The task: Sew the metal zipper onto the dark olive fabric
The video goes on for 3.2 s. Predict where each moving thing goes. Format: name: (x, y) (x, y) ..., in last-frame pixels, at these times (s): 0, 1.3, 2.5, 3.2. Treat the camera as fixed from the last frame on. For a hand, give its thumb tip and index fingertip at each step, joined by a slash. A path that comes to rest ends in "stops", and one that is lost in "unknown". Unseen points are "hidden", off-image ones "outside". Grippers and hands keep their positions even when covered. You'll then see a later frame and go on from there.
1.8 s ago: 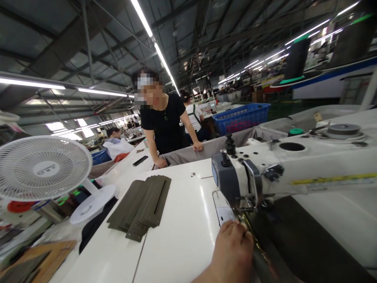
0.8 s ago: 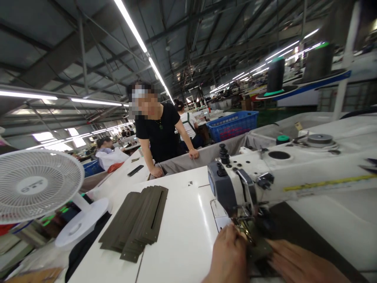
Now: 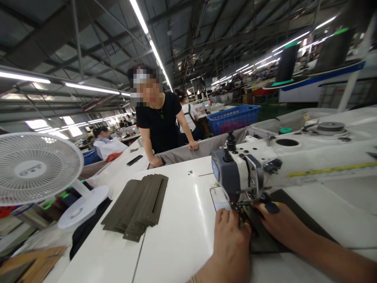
dark olive fabric panel with metal zipper: (278, 224) (282, 223) (268, 207) (267, 206)
left hand: (247, 227)/(247, 228) (252, 238)/(251, 237) (239, 219)/(242, 221) (239, 221)/(241, 220)
right hand: (258, 210)/(252, 216) (277, 248)/(253, 240) (256, 211)/(249, 218) (255, 211)/(250, 217)

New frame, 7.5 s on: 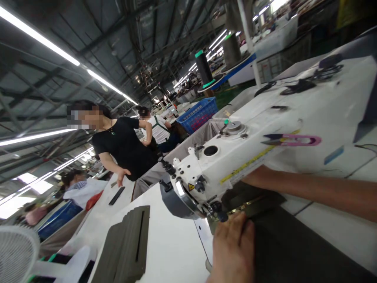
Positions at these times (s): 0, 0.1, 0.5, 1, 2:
dark olive fabric panel with metal zipper: (280, 236) (274, 240) (271, 247) (260, 242) (256, 233)
left hand: (251, 235)/(256, 220) (233, 229)/(236, 216) (236, 229)/(236, 220) (215, 235)/(217, 229) (217, 233)/(220, 234)

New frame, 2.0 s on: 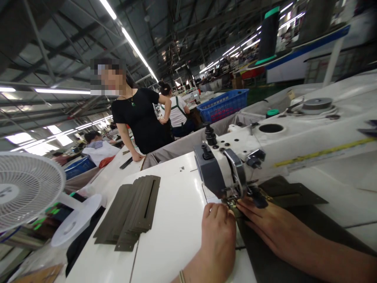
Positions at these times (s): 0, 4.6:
dark olive fabric panel with metal zipper: (283, 228) (279, 235)
left hand: (232, 216)/(235, 218) (236, 229)/(238, 227)

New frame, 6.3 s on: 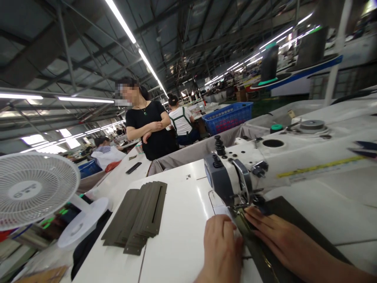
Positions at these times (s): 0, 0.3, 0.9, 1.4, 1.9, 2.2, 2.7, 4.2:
dark olive fabric panel with metal zipper: (283, 240) (284, 243) (285, 246) (296, 255) (295, 252) (296, 250) (298, 254) (290, 243)
left hand: (239, 230)/(240, 230) (247, 231)/(250, 230) (244, 234)/(248, 227) (235, 238)/(240, 231) (247, 242)/(245, 246) (248, 239)/(247, 245) (245, 237)/(250, 233) (253, 246)/(252, 239)
right hand: (256, 230)/(240, 218) (260, 229)/(239, 217) (264, 237)/(241, 217) (261, 233)/(247, 227) (263, 247)/(246, 227) (267, 247)/(248, 226) (270, 255)/(253, 226) outside

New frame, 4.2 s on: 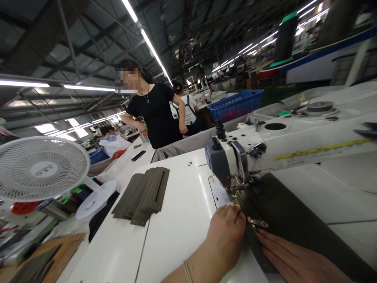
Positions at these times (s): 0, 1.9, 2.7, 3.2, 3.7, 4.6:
dark olive fabric panel with metal zipper: (280, 220) (274, 208) (273, 204) (266, 199) (265, 201) (259, 192)
left hand: (245, 223)/(245, 217) (242, 219)/(246, 206) (242, 214)/(245, 213) (235, 209)/(242, 205) (238, 212)/(241, 214) (235, 205)/(234, 204)
right hand: (284, 261)/(259, 252) (245, 187)/(247, 194) (270, 225)/(242, 213) (260, 211)/(239, 204) (257, 214)/(243, 208) (245, 196)/(234, 195)

